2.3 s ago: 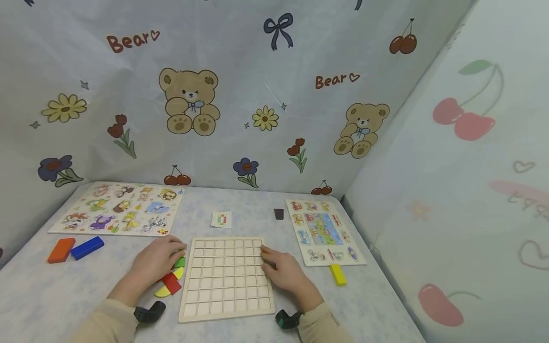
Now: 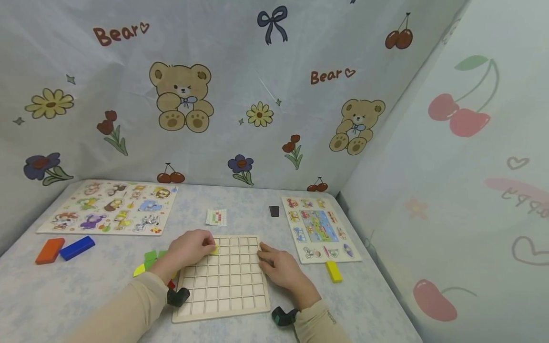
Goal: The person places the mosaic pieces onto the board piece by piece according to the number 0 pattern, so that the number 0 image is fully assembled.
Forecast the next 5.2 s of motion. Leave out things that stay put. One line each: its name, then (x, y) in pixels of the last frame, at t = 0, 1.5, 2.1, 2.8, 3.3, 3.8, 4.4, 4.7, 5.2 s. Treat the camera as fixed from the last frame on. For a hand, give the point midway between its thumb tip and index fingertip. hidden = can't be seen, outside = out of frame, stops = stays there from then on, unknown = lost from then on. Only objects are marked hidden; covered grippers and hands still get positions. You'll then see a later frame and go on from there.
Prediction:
red square piece: hidden (152, 274) (153, 273) (162, 262) (202, 250) (224, 249) stops
left hand: (217, 249) (154, 267) (156, 276) (162, 268) (201, 254) (225, 253) (212, 239) (178, 260) (182, 274)

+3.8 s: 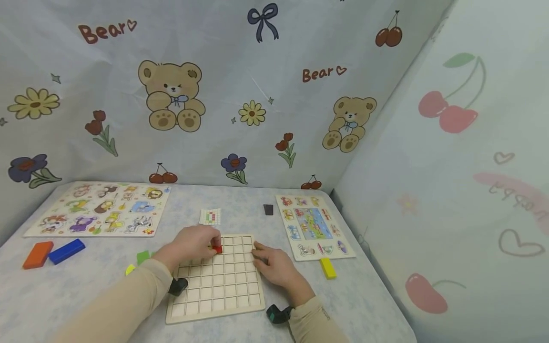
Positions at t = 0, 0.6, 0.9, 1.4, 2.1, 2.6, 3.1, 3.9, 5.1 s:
yellow quarter-circle piece: (166, 273) (166, 273) (166, 273) (168, 272) (167, 271) (168, 273) (168, 271) (173, 260) (231, 248)
left hand: (219, 253) (205, 239) (171, 261) (175, 275) (170, 270) (172, 276) (171, 273) (176, 262) (232, 250)

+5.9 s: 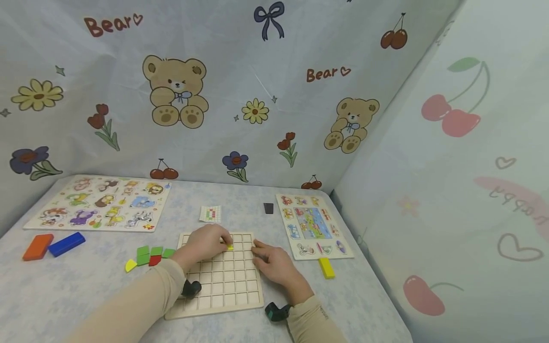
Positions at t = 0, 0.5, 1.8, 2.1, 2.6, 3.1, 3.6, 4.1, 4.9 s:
green square piece: (143, 251) (143, 251) (143, 251) (142, 248) (174, 243) (205, 251) (208, 255) stops
left hand: (233, 247) (178, 232) (143, 252) (143, 246) (177, 242) (210, 250) (211, 254) (190, 244) (144, 257)

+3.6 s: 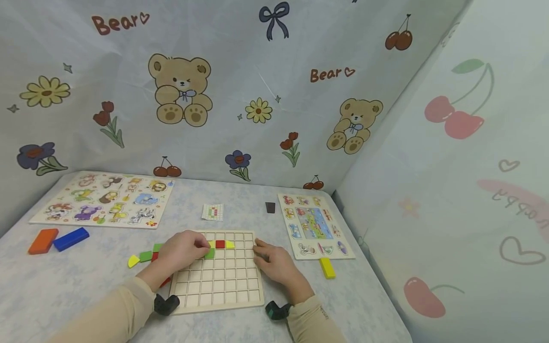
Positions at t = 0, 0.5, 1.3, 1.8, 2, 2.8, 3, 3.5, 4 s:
green square piece: (146, 256) (146, 256) (146, 256) (146, 256) (146, 255) (157, 249) (172, 252) (206, 255) (208, 264)
left hand: (212, 252) (192, 242) (147, 254) (148, 258) (148, 257) (159, 247) (174, 250) (207, 253) (212, 261)

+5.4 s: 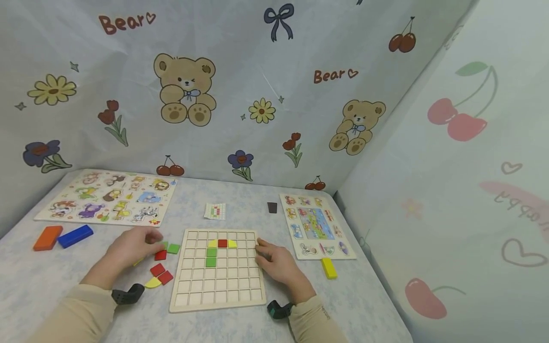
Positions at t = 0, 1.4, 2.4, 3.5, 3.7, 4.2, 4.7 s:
green square piece: (164, 245) (172, 242) (211, 273) stops
left hand: (165, 245) (174, 241) (213, 271) (144, 244) (142, 255) stops

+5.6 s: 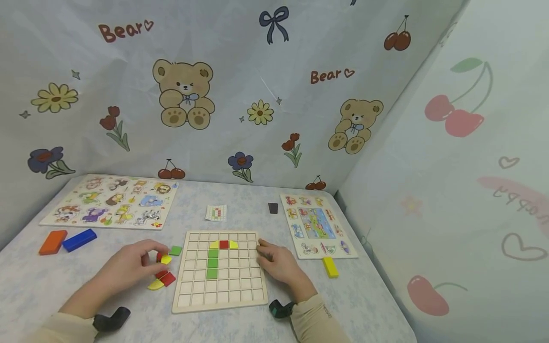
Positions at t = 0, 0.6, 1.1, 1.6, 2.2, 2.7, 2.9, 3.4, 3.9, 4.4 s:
yellow quarter-circle piece: (166, 259) (208, 286) (213, 286) stops
left hand: (172, 261) (213, 292) (214, 292) (214, 291) (214, 291) (170, 243) (166, 246) (177, 252) stops

